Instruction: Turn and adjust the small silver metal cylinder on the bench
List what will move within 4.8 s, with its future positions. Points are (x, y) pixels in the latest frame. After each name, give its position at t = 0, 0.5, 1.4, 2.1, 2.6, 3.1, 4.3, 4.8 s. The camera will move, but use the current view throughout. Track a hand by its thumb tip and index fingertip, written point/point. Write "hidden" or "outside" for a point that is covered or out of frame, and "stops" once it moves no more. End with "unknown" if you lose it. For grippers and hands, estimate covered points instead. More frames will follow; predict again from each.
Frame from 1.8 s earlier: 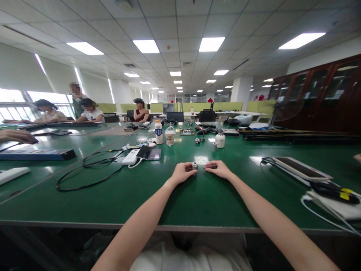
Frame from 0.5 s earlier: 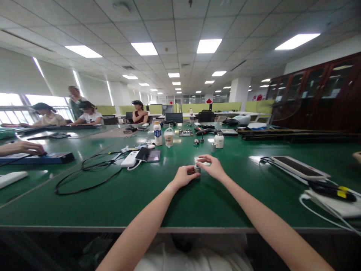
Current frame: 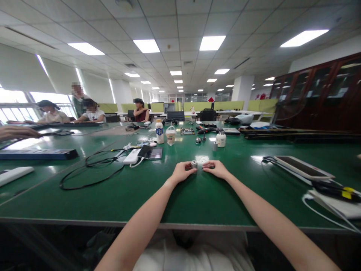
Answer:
right hand: (203, 170)/(203, 166) (198, 161)/(197, 158) (198, 162)/(199, 156) (202, 165)/(202, 162) (197, 163)/(197, 160) unknown

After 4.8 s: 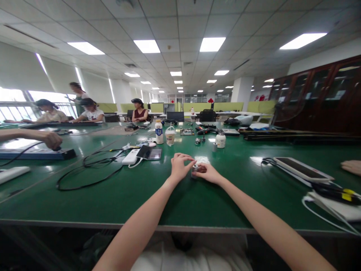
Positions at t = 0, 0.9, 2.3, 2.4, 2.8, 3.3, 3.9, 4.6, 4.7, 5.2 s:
left hand: (195, 162)/(195, 162) (196, 164)/(197, 158) (196, 165)/(196, 158) (196, 166)/(197, 158) (196, 165)/(197, 158) (188, 169)/(187, 163) (198, 165)/(196, 158) (196, 165)/(198, 157) (197, 165)/(197, 156) (189, 161)/(186, 153)

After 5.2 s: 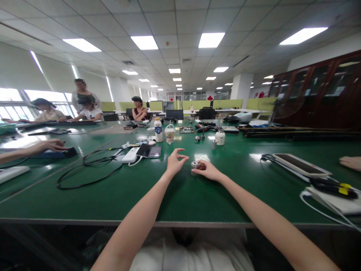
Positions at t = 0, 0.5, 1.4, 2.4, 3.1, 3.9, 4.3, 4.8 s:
left hand: (189, 159)/(185, 151) (189, 162)/(186, 156) (197, 162)/(195, 156) (195, 160)/(193, 155) (196, 161)/(194, 154) (192, 160)/(189, 154) (195, 161)/(193, 154) (196, 162)/(196, 155)

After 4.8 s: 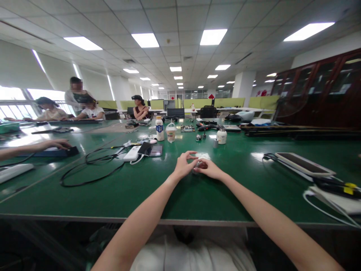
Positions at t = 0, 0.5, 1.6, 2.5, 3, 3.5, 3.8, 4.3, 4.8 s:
left hand: (197, 161)/(197, 154) (189, 161)/(188, 154) (197, 161)/(195, 151) (188, 165)/(187, 159) (197, 159)/(194, 154) (196, 160)/(197, 154) (194, 158)/(195, 153) (197, 160)/(195, 153) (189, 163)/(187, 157)

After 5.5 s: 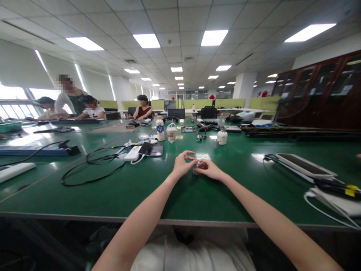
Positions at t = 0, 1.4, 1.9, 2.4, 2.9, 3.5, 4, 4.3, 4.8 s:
right hand: (194, 171)/(195, 165) (194, 171)/(194, 165) (194, 171)/(195, 165) (194, 171)/(195, 165) (194, 171)/(195, 166) (194, 171)/(194, 165) (202, 169)/(195, 157) (203, 166)/(196, 156) (197, 162)/(197, 156)

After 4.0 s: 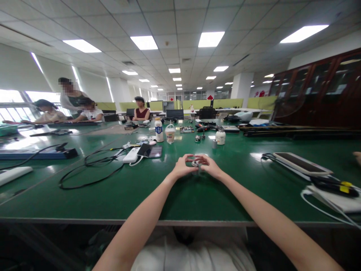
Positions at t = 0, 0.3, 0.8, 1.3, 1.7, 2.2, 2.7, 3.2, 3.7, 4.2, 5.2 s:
left hand: (197, 169)/(194, 156) (198, 171)/(198, 162) (200, 172)/(201, 165) (200, 172)/(198, 163) (200, 175)/(197, 166) (202, 175)/(198, 168) (202, 175)/(198, 167) (201, 175)/(198, 166) (200, 173)/(197, 165) (202, 175)/(198, 166) (203, 176)/(200, 164)
right hand: (201, 169)/(194, 157) (202, 166)/(195, 156) (196, 162)/(196, 156) (201, 169)/(200, 164) (201, 161)/(200, 157) (197, 160)/(196, 158) (200, 156)/(200, 154) (198, 160)/(200, 152) (201, 169)/(201, 161) (197, 162)/(198, 155) (197, 163)/(195, 154)

